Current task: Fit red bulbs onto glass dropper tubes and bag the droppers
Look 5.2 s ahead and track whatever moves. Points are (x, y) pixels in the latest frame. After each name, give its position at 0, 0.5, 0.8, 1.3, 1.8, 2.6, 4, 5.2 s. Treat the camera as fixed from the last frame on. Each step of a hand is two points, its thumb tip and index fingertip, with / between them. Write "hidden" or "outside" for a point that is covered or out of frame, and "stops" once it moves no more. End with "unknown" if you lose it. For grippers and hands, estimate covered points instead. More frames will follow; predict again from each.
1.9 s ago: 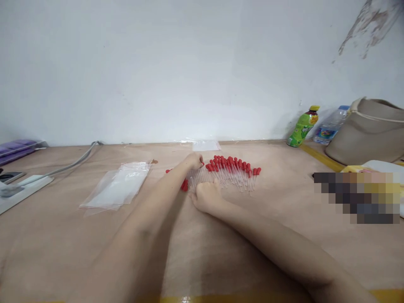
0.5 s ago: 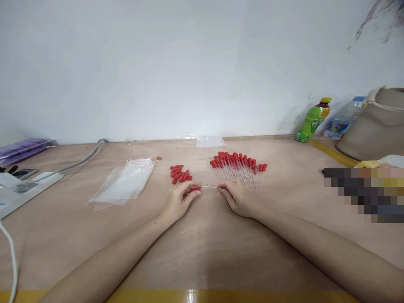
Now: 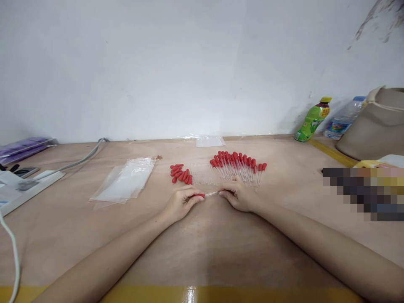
red rubber bulb: (200, 195) (199, 199) (198, 198) (199, 199) (206, 183) hidden hidden hidden
red rubber bulb: hidden hidden hidden hidden hidden hidden (195, 181) (201, 196)
glass dropper tube: hidden hidden hidden hidden hidden hidden (220, 179) (215, 196)
left hand: (202, 197)/(205, 196) (204, 200)/(206, 198) (203, 200)/(205, 199) (203, 201)/(206, 197) (199, 193)/(199, 184) (198, 196)/(199, 196) (191, 189)/(192, 184) (205, 198)/(207, 198)
right hand: (221, 192)/(219, 197) (222, 194)/(220, 198) (219, 196)/(221, 202) (215, 196)/(219, 205) (220, 189)/(226, 198) (219, 164)/(225, 170) (227, 184)/(225, 183) (222, 197)/(217, 198)

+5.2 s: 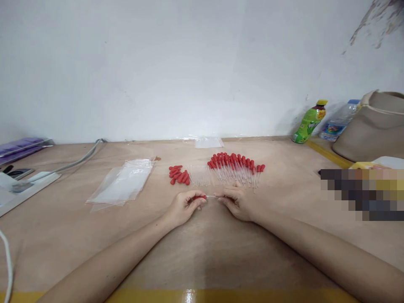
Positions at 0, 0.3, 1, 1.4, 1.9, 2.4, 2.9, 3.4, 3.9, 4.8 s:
left hand: (204, 199)/(206, 200) (205, 202)/(208, 203) (206, 202)/(207, 198) (205, 203)/(206, 199) (206, 205)/(208, 201) (201, 201)/(202, 191) (199, 199)/(200, 197) (185, 182)/(184, 181) (183, 179)/(183, 178) (186, 183)/(190, 181)
right hand: (221, 198)/(216, 199) (226, 196)/(216, 198) (223, 195)/(217, 195) (221, 197)/(221, 201) (217, 200)/(222, 209) (220, 205)/(226, 212) (233, 163)/(237, 170) (212, 173)/(214, 176) (210, 172)/(213, 176) (225, 189)/(221, 189)

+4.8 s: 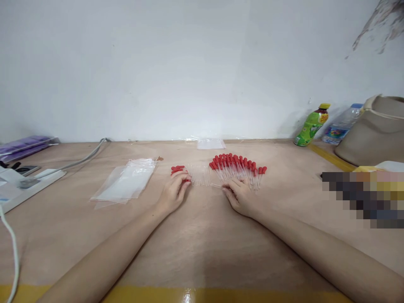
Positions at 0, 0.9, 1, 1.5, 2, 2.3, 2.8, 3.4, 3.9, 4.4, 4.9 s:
red rubber bulb: (186, 180) (202, 199) (202, 199) (200, 196) (200, 199) (200, 200) (213, 177) hidden hidden hidden hidden
glass dropper tube: (218, 186) (213, 197) (214, 196) (213, 193) (213, 198) (213, 199) (223, 185) hidden hidden hidden hidden
left hand: (188, 183)/(192, 181) (204, 199)/(207, 200) (204, 200)/(207, 201) (206, 200)/(206, 194) (206, 202)/(207, 201) (206, 204)/(208, 201) (202, 198)/(201, 185) (201, 201)/(204, 197) (189, 185)/(189, 184) (188, 183)/(191, 179) (181, 179)/(185, 177)
right hand: (227, 189)/(222, 189) (220, 195)/(217, 198) (220, 195)/(217, 198) (220, 194)/(216, 196) (219, 197)/(217, 200) (216, 199)/(216, 205) (224, 186)/(227, 194) (221, 163)/(226, 172) (210, 174)/(214, 179) (211, 175)/(214, 179) (229, 182)/(224, 175)

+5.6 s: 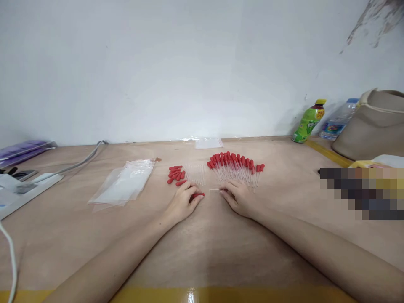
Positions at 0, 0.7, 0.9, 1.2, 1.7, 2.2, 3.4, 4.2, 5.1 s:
red rubber bulb: (181, 183) (181, 183) (181, 183) (181, 183) (181, 183) (181, 183) (181, 183) (182, 182) (201, 188)
left hand: (203, 197)/(203, 195) (207, 198)/(208, 199) (207, 199)/(208, 199) (207, 199)/(208, 195) (207, 203)/(208, 201) (205, 200)/(207, 197) (199, 199)/(201, 195) (182, 183)/(183, 182) (203, 190)/(206, 189)
right hand: (224, 192)/(220, 192) (221, 196)/(217, 199) (221, 197)/(217, 199) (222, 196)/(217, 196) (222, 198)/(219, 201) (220, 196)/(218, 200) (221, 165)/(225, 173) (205, 173)/(208, 174) (223, 190)/(220, 191)

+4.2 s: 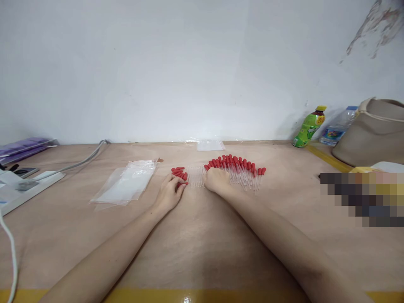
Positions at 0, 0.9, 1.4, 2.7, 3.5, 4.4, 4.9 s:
red rubber bulb: (184, 183) (204, 189) (205, 196) (204, 203) (223, 155) hidden hidden
glass dropper tube: hidden (218, 189) (218, 196) (216, 202) (227, 165) hidden hidden
left hand: (184, 184)/(185, 184) (205, 192)/(208, 191) (209, 197)/(209, 198) (209, 205)/(211, 204) (193, 191)/(192, 178) (179, 180)/(180, 177) (179, 180)/(179, 178)
right hand: (207, 175)/(210, 176) (226, 192)/(222, 193) (225, 196)/(220, 198) (220, 202)/(221, 209) (227, 167)/(228, 174) (206, 174)/(211, 179) (203, 175)/(206, 179)

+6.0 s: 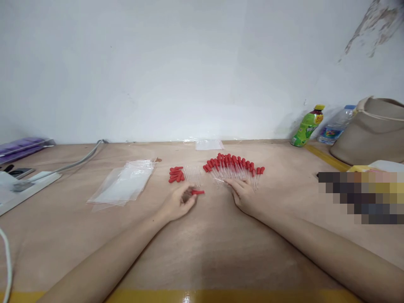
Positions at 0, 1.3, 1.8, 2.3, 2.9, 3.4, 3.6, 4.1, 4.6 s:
red rubber bulb: (198, 193) (204, 201) (203, 201) (203, 203) (214, 181) (218, 158) hidden hidden hidden
glass dropper tube: (220, 180) (217, 199) (216, 200) (215, 202) (223, 191) hidden hidden hidden hidden
left hand: (194, 195)/(197, 189) (209, 203)/(210, 204) (209, 204)/(209, 202) (208, 206)/(209, 203) (198, 194)/(199, 185) (198, 195)/(198, 195) (197, 195)/(198, 195) (180, 179)/(178, 178) (177, 176)/(176, 177)
right hand: (232, 186)/(223, 181) (224, 199)/(222, 202) (224, 201)/(221, 203) (218, 202)/(221, 211) (223, 191)/(226, 199) (220, 162)/(222, 169) (218, 163)/(222, 170) (201, 172)/(205, 176) (207, 170)/(208, 170)

